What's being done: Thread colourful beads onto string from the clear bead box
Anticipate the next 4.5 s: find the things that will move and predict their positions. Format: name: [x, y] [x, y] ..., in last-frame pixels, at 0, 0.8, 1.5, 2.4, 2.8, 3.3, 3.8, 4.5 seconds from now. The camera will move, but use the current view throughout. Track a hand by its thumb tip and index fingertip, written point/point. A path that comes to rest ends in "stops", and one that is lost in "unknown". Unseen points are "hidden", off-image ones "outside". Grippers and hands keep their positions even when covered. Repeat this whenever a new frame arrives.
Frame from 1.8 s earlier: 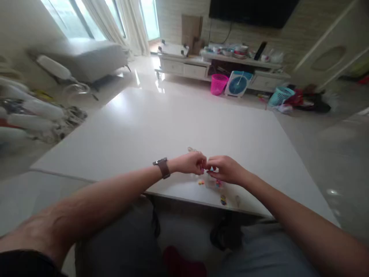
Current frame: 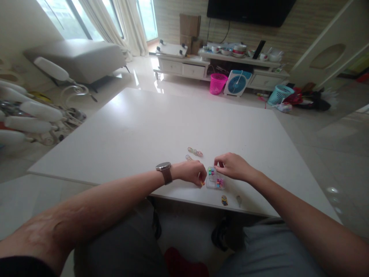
yellow bead: [202, 183] [204, 173] [208, 169] [211, 169] [211, 169] [211, 170] hidden hidden
left hand: [201, 186]/[203, 184] [200, 175]/[203, 176] [208, 174]/[210, 164] [209, 191]/[213, 170] [208, 189]/[214, 170] [210, 190]/[212, 172] [210, 190]/[219, 161] [211, 190]/[219, 162]
right hand: [217, 168]/[217, 169] [214, 170]/[213, 173] [211, 172]/[207, 175] [218, 175]/[218, 178] [220, 176]/[217, 180] [218, 175]/[216, 179] [215, 175]/[215, 179] [218, 176]/[216, 181]

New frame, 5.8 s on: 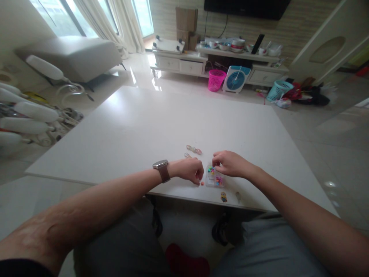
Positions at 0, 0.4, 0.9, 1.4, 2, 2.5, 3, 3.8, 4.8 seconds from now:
orange bead: [202, 184] [202, 183] [206, 173] [208, 167] [210, 168] [210, 170] [209, 170] [209, 170] [211, 173]
left hand: [199, 184]/[200, 182] [200, 184]/[203, 185] [203, 172]/[206, 174] [206, 168]/[207, 167] [210, 188]/[209, 167] stops

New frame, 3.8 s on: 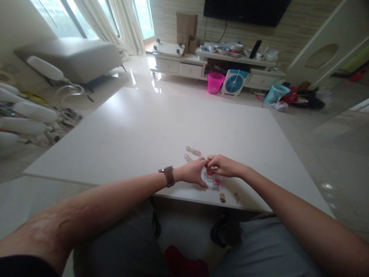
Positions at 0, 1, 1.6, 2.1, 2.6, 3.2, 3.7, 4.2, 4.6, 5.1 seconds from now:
clear compartment bead box: [213, 182] [213, 182] [213, 179] [211, 177] [211, 179] [211, 178] [216, 166] [212, 174] [201, 182] [200, 181]
left hand: [208, 188]/[210, 171] [207, 188]/[210, 170] [207, 188]/[209, 169] [205, 185]/[209, 167] [194, 161]/[198, 156] [190, 153]/[192, 150] [187, 154]/[189, 152] [188, 157]/[190, 155] [182, 158]/[188, 154] [185, 159]/[189, 157]
right hand: [211, 173]/[210, 176] [211, 172]/[214, 170] [212, 167]/[213, 169] [213, 183]/[208, 168] [212, 185]/[205, 172] [213, 181]/[206, 172] [217, 172]/[212, 164] [212, 179]/[206, 169] [200, 189]/[196, 178] [203, 164]/[203, 155]

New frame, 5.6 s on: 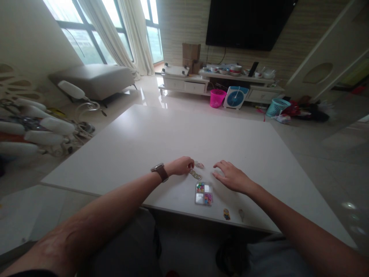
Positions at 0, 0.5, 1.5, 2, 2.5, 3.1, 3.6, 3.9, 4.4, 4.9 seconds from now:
small metal ring: [192, 172] [195, 171] [210, 170] [209, 172] [207, 174] [207, 179] [207, 185] [208, 186] [208, 187] hidden
left hand: [189, 169]/[193, 170] [194, 170]/[194, 171] [210, 172]/[207, 168] [210, 174]/[208, 169] [210, 177]/[209, 171] [206, 180]/[209, 172] [202, 200]/[204, 184] [202, 204]/[203, 184] [201, 206]/[204, 185] [198, 209]/[206, 185]
right hand: [214, 173]/[214, 169] [213, 175]/[213, 172] [207, 170]/[209, 173] [209, 172]/[210, 175] [209, 176]/[208, 177] [209, 180]/[209, 181] [209, 188]/[210, 189] [211, 186]/[210, 187] [213, 192]/[213, 194] [211, 193]/[210, 184]

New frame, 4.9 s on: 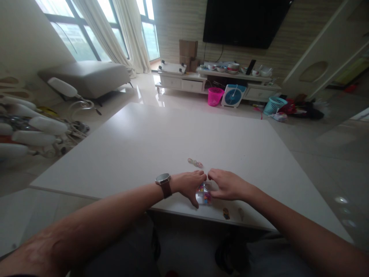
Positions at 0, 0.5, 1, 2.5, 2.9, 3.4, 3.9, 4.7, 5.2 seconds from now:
small metal ring: hidden hidden hidden [195, 175] [195, 175] [205, 172] [207, 174] [207, 173] [206, 177]
left hand: [197, 209]/[205, 184] [197, 206]/[202, 187] [198, 205]/[202, 189] [193, 174]/[196, 174] [193, 173]/[192, 177] [205, 173]/[204, 173] [209, 175]/[206, 173] [210, 174]/[206, 174] [209, 172]/[205, 172]
right hand: [210, 193]/[210, 184] [212, 203]/[207, 187] [210, 204]/[206, 188] [208, 186]/[210, 174] [210, 183]/[210, 172] [209, 173]/[208, 176] [207, 173]/[206, 176] [205, 173]/[206, 173] [208, 180]/[207, 179]

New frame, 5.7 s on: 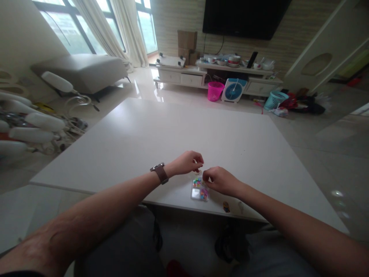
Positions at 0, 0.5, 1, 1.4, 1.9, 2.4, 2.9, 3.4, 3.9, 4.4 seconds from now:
small metal ring: [199, 173] [199, 173] [199, 173] [199, 173] [199, 173] [200, 172] [200, 174] [200, 173] [196, 171] [206, 166]
left hand: [203, 166]/[203, 166] [201, 165]/[203, 166] [199, 166]/[203, 167] [196, 169]/[199, 170] [197, 174]/[202, 173] [197, 173]/[201, 173] [197, 174]/[199, 174] [198, 174]/[204, 176] [194, 172]/[193, 175] [203, 167]/[204, 165]
right hand: [208, 182]/[206, 184] [209, 181]/[204, 182] [209, 182]/[205, 182] [209, 182]/[207, 184] [211, 177]/[210, 178] [211, 177]/[209, 179] [211, 177]/[210, 180] [211, 176]/[209, 179] [211, 176]/[210, 179] [208, 166]/[207, 170]

